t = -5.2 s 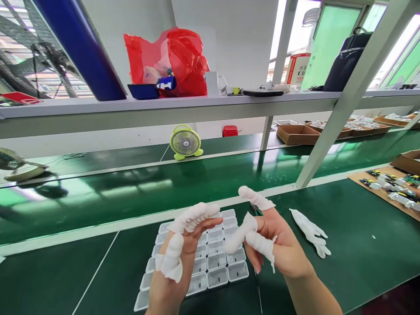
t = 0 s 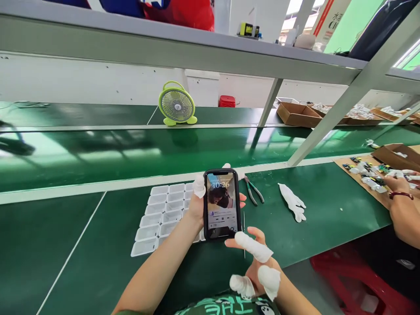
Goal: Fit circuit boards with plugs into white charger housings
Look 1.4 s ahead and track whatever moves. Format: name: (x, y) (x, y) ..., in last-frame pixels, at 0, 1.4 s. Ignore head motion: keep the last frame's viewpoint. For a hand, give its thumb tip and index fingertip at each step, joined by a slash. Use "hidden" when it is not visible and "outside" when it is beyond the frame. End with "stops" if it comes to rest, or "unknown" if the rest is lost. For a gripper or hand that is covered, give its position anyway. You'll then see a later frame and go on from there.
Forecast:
left hand: (200, 171)/(237, 185) (190, 177)/(233, 180)
right hand: (236, 268)/(253, 264) (242, 250)/(259, 238)

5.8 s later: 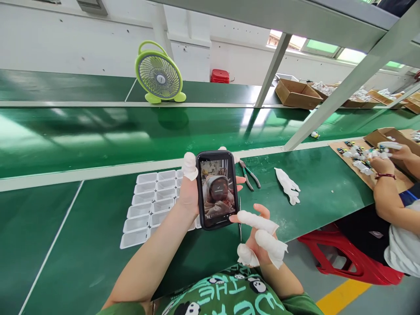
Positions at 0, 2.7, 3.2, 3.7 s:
black smartphone: (217, 189) hidden hidden (270, 211)

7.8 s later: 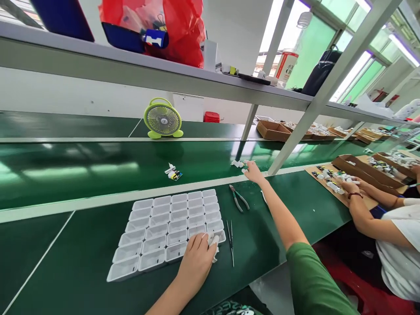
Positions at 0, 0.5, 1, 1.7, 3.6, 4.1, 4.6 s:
white charger housing: (218, 236) (220, 245) (181, 237) (182, 228) (203, 245) stops
circuit board with white plug: (238, 164) (226, 162) (226, 178) (226, 219) (234, 239) (238, 241) (243, 243)
left hand: (204, 247)/(214, 246) (209, 253)/(217, 241) (183, 232)/(182, 207) (189, 229)/(181, 205) (212, 251)/(204, 222) (208, 253)/(203, 225) (214, 251)/(203, 222)
right hand: (242, 165)/(244, 161) (225, 165)/(227, 161) unknown

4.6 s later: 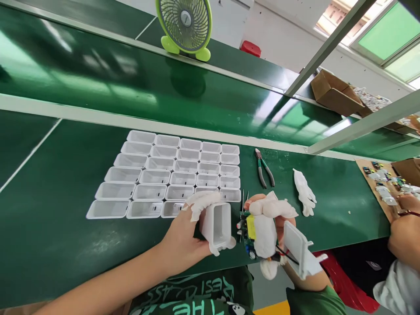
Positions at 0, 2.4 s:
white charger housing: (217, 225) (216, 241)
circuit board with white plug: (270, 239) (243, 246)
left hand: (229, 235)/(222, 194) (233, 254)/(229, 212)
right hand: (282, 271)/(257, 214) (240, 281)/(233, 211)

